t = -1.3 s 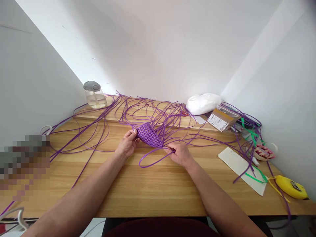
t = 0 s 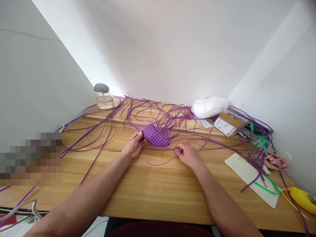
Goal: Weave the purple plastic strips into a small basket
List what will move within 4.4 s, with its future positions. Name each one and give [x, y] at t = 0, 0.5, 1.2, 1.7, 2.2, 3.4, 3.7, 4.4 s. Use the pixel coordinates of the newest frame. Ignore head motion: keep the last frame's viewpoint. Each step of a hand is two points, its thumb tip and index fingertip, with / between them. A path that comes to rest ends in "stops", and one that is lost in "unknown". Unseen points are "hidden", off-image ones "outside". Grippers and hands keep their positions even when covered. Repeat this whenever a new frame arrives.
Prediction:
purple woven basket with loose strip ends: [156, 136] [157, 137] [157, 137] [157, 138] [157, 138] [157, 137] [157, 136] [164, 139]
left hand: [143, 131]/[142, 134] [145, 132]/[143, 135] [146, 132]/[143, 135] [146, 132]/[144, 135] [146, 132]/[144, 136] [146, 133]/[144, 136] [144, 133]/[144, 135] [153, 136]/[149, 136]
right hand: [177, 151]/[175, 149] [177, 151]/[175, 150] [177, 151]/[175, 150] [176, 152]/[174, 150] [174, 154]/[174, 152] [173, 149]/[174, 149] [182, 139]/[180, 139] [176, 142]/[178, 141]

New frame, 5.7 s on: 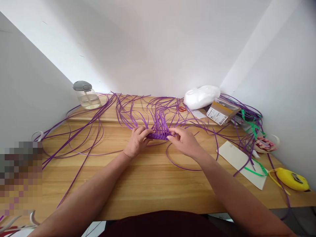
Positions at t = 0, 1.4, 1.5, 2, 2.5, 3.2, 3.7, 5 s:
purple woven basket with loose strip ends: [159, 135] [156, 141] [156, 142] [157, 143] [158, 144] [160, 144] [156, 143] [154, 144]
left hand: [151, 137]/[153, 133] [149, 138]/[147, 134] [149, 138]/[146, 136] [148, 136]/[146, 133] [153, 141]/[148, 136] [153, 139]/[151, 132] [147, 136]/[146, 131] [146, 135]/[147, 131]
right hand: [169, 137]/[167, 133] [165, 137]/[169, 140] [165, 137]/[168, 141] [165, 137]/[166, 140] [165, 138]/[168, 142] [179, 141]/[175, 143] [171, 140]/[173, 142] [169, 145]/[169, 144]

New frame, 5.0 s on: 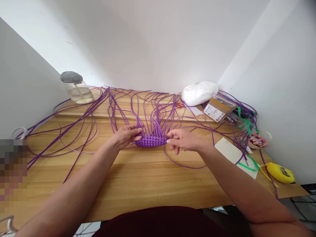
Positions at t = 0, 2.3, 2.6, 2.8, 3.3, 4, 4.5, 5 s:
purple woven basket with loose strip ends: [151, 141] [168, 156] [169, 157] [170, 157] [176, 157] [160, 140] [155, 147] [156, 149]
left hand: [143, 132]/[144, 128] [160, 162]/[161, 158] [161, 161]/[161, 157] [162, 159]/[162, 153] [159, 153]/[159, 147] [154, 137]/[154, 126] [152, 133]/[150, 131] [153, 136]/[151, 137]
right hand: [167, 142]/[167, 141] [193, 31]/[186, 31] [183, 42]/[179, 46] [163, 70]/[168, 74] [143, 165]/[136, 135] [157, 133]/[157, 123] [145, 127]/[150, 126] [166, 67]/[167, 68]

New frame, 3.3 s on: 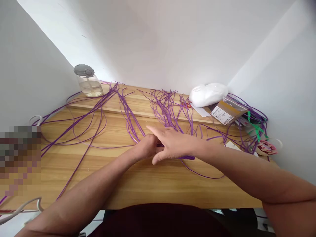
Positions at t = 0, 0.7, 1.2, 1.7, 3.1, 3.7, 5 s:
purple woven basket with loose strip ends: [185, 157] [170, 138] [165, 145] [166, 147] [169, 150] [169, 146] [170, 148]
left hand: [167, 151]/[167, 145] [165, 134]/[164, 124] [162, 131]/[160, 129] [163, 134]/[161, 134] [166, 136]/[164, 141] [164, 131]/[160, 127] [168, 139]/[166, 134]
right hand: [154, 161]/[146, 131] [168, 131]/[169, 121] [157, 124]/[161, 123] [183, 66]/[184, 66] [169, 72]/[170, 81] [164, 127]/[168, 129] [170, 123]/[176, 135]

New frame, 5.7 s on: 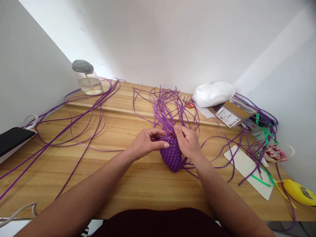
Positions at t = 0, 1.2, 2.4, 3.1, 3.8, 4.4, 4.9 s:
purple woven basket with loose strip ends: [171, 153] [171, 151] [171, 154] [170, 156] [167, 144] [168, 149] [168, 150]
left hand: [170, 145]/[167, 137] [170, 141]/[165, 136] [173, 145]/[166, 138] [171, 146]/[167, 141] [165, 136]/[162, 131] [165, 139]/[163, 134] [161, 135]/[160, 128]
right hand: [176, 126]/[181, 138] [178, 131]/[174, 133] [175, 133]/[177, 137] [173, 144]/[172, 136] [170, 136]/[171, 130] [172, 139]/[172, 134] [170, 138]/[169, 127]

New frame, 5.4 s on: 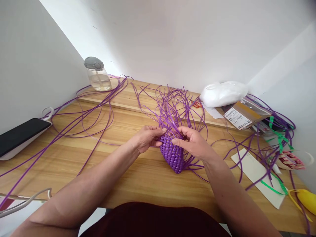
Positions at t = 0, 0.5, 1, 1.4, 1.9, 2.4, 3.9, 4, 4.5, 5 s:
purple woven basket with loose strip ends: [172, 154] [172, 153] [171, 154] [171, 152] [172, 152] [170, 148] [175, 145] [176, 144] [177, 142] [178, 142]
left hand: [167, 130]/[164, 134] [167, 128]/[166, 128] [168, 133]/[167, 133] [169, 133]/[168, 132] [168, 138]/[168, 134] [166, 129]/[165, 126] [171, 137]/[168, 135] [171, 136]/[168, 133] [174, 127]/[168, 127] [172, 127]/[167, 125]
right hand: [172, 140]/[171, 134] [171, 138]/[172, 136] [170, 141]/[169, 137] [171, 139]/[170, 135] [170, 139]/[169, 135] [179, 138]/[179, 140] [179, 139]/[178, 132] [179, 138]/[179, 132] [180, 136]/[181, 130] [179, 136]/[181, 130]

